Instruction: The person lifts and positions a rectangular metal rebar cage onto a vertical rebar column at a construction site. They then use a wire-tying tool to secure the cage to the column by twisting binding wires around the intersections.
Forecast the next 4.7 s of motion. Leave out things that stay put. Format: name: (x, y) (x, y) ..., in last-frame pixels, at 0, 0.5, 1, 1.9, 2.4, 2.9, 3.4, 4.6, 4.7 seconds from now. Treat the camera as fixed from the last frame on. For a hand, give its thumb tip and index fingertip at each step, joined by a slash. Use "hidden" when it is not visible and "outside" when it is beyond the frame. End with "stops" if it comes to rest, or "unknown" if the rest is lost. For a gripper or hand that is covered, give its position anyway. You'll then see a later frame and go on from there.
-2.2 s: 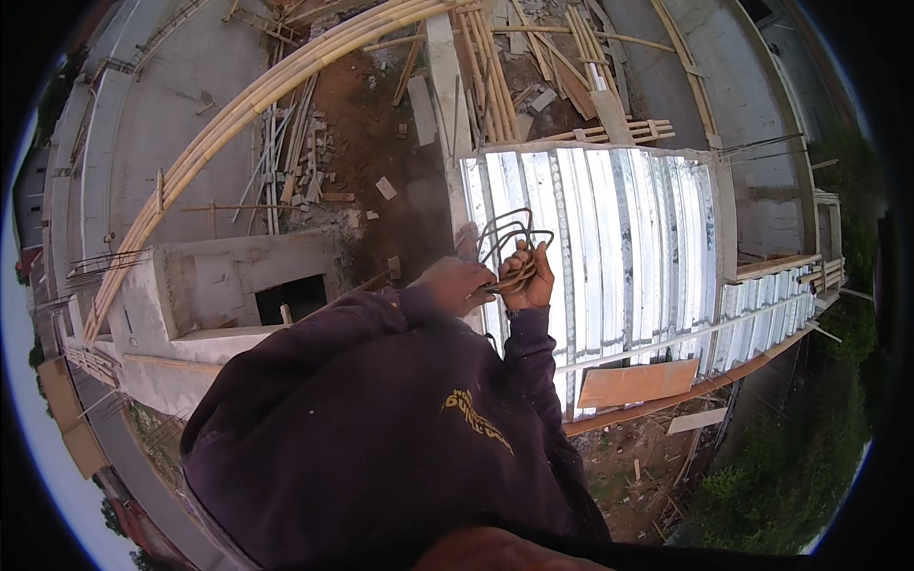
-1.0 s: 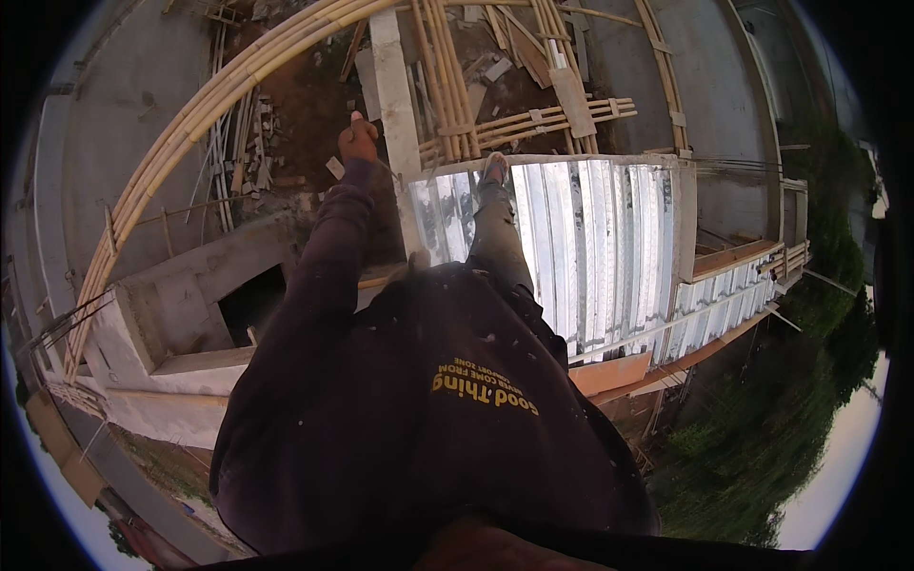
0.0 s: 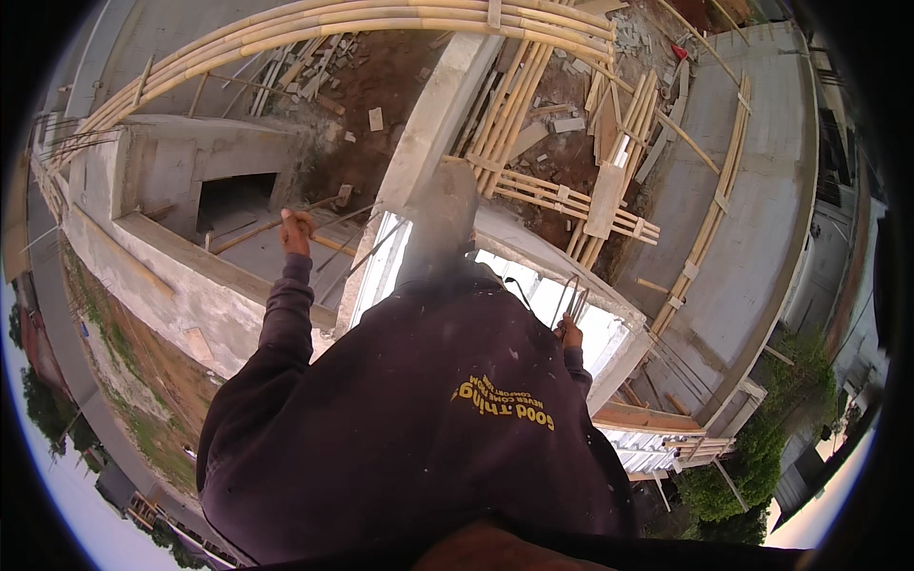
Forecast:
bunch of rectangular rebar stirrups: (570, 307) (570, 177) (556, 51) (580, 38) (590, 38) outside outside hidden hidden
left hand: (284, 211)/(308, 221) (292, 228)/(308, 233) (315, 117)/(319, 126) (355, 16)/(351, 22) outside outside outside unknown
right hand: (567, 311)/(561, 323) (571, 175)/(562, 183) (558, 48)/(555, 55) (584, 38)/(580, 42) (597, 38)/(592, 39) outside outside unknown

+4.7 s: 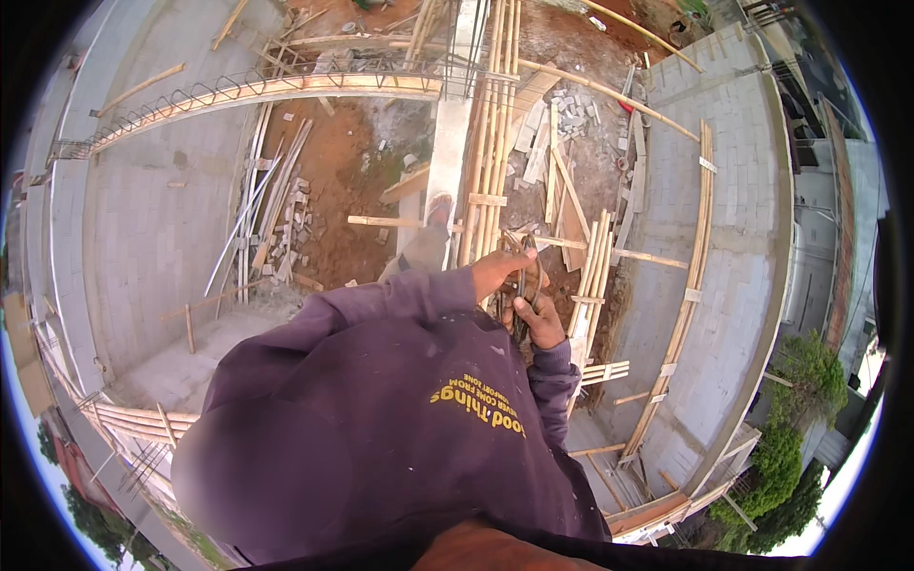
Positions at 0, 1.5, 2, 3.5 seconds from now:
bunch of rectangular rebar stirrups: (521, 283) (515, 206) (518, 164) (527, 51)
left hand: (533, 249)/(543, 278) (457, 4)/(435, 0) outside outside
right hand: (520, 294)/(509, 299) (539, 170)/(529, 181) (527, 134)/(524, 145) (527, 39)/(533, 41)

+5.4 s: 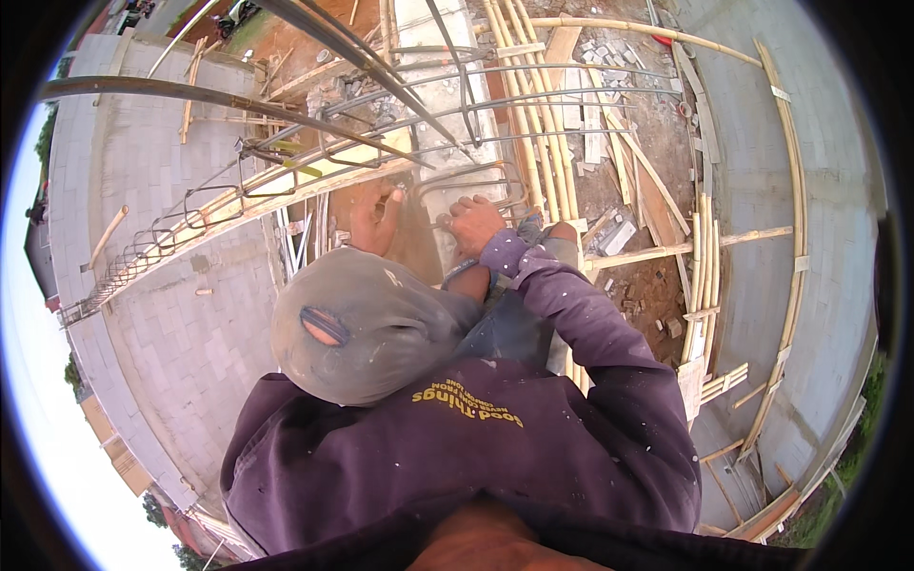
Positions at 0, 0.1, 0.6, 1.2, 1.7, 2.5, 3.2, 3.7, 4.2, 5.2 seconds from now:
single rectangular rebar stirrup: hidden hidden hidden hidden (564, 166) (489, 179) (535, 191) hidden hidden hidden
left hand: (385, 193)/(384, 192) (422, 206)/(415, 198) (403, 193)/(413, 198) (390, 189)/(392, 193) (407, 185)/(409, 189) (419, 188)/(409, 192) (299, 202)/(333, 140) unknown
right hand: (452, 228)/(448, 218) (459, 246)/(449, 239) (455, 233)/(439, 221) (458, 237)/(447, 225) (594, 181)/(597, 165) (493, 195)/(521, 192) (616, 203)/(597, 187) unknown

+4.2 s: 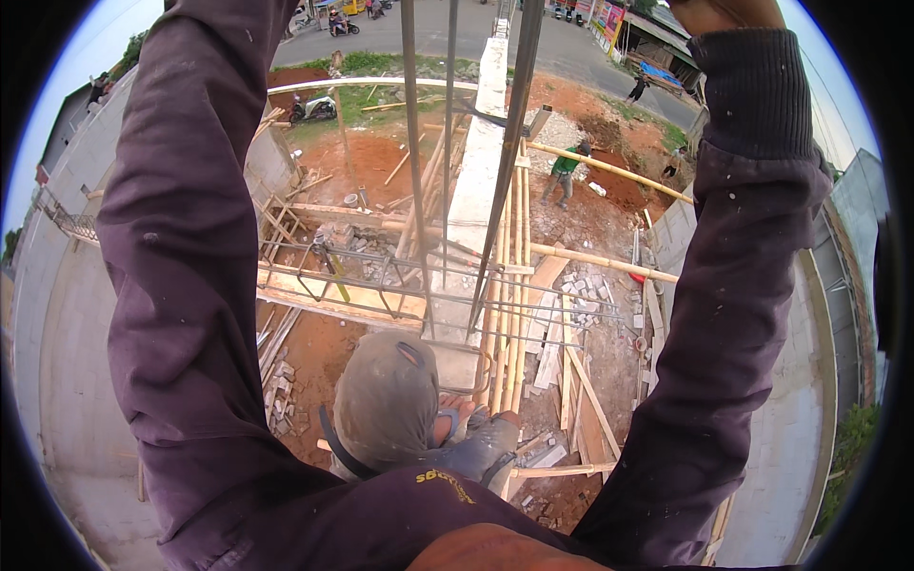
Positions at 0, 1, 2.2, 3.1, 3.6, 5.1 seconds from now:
single rectangular rebar stirrup: (482, 98) (454, 37) (454, 280) stops
right hand: outside (547, 14)/(538, 34) (480, 316)/(487, 301) (495, 343)/(497, 345) (503, 345)/(507, 348) (482, 261)/(491, 256)

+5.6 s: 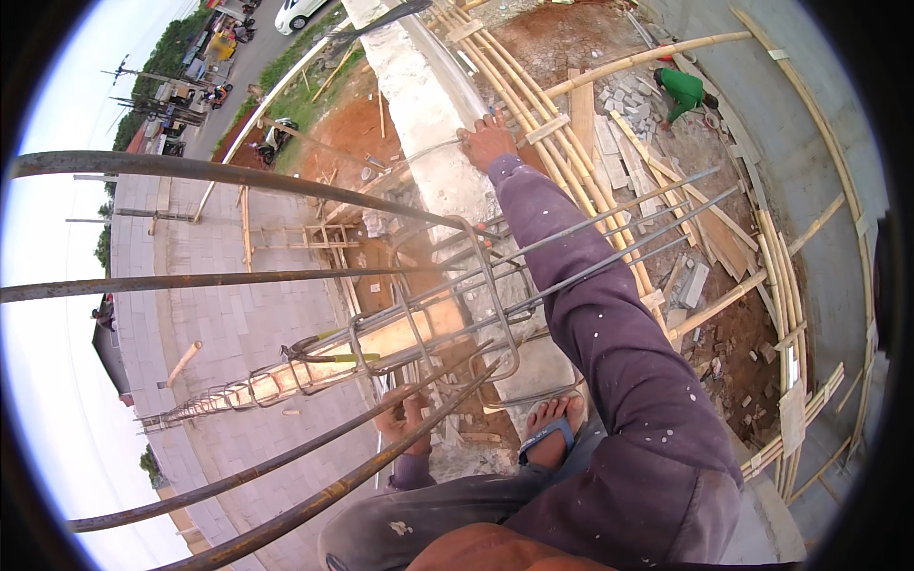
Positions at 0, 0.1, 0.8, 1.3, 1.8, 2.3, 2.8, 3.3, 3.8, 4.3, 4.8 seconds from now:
thin binding wire: (436, 146) (436, 143) (626, 332) (661, 338) (659, 370) (622, 350) (657, 374) (519, 424) (465, 405) (478, 388) (490, 354)
left hand: (410, 392)/(409, 390) (413, 390)/(415, 390) (610, 381)/(619, 363) (591, 399)/(596, 392) (575, 410)/(587, 397) (522, 408)/(527, 398) (477, 429)/(472, 428) (313, 467)/(322, 484) (266, 423)/(271, 448) (271, 398)/(287, 413) (289, 373)/(310, 376)
right hand: (465, 147)/(462, 130) (466, 144)/(468, 135) (608, 396)/(587, 396) (735, 308)/(717, 285) (784, 279)/(755, 276) (788, 204)/(766, 208) unknown

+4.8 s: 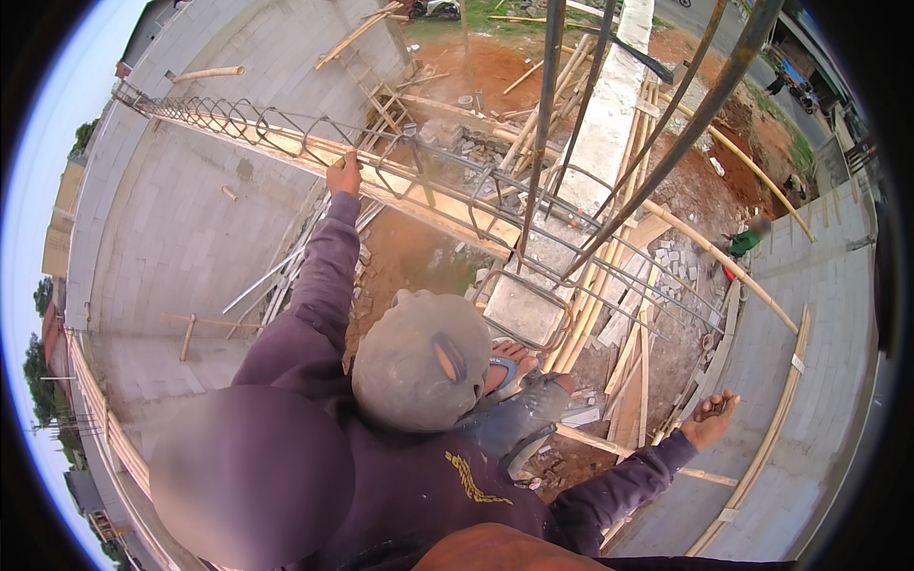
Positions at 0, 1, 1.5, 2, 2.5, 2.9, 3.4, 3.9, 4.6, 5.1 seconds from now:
thin binding wire: (543, 271) (595, 352) (619, 389) (606, 403) (558, 357) (554, 361) (557, 347) (559, 279) stops
left hand: (351, 147)/(358, 167) (541, 378)/(580, 349) (565, 352)/(557, 354) (545, 382)/(537, 392) (556, 343)/(580, 325) (569, 340)/(590, 306) (561, 347)/(575, 334) (553, 291)/(556, 266) (551, 281)/(562, 267) (552, 282)/(562, 267)
right hand: (740, 400)/(728, 394) (659, 353)/(624, 353) (727, 449)/(716, 440) (716, 431)/(707, 418) (559, 366)/(559, 357) (561, 379)/(542, 373) (553, 354)/(536, 359) (568, 282)/(557, 265) (560, 277)/(554, 267) (576, 281)/(557, 271)

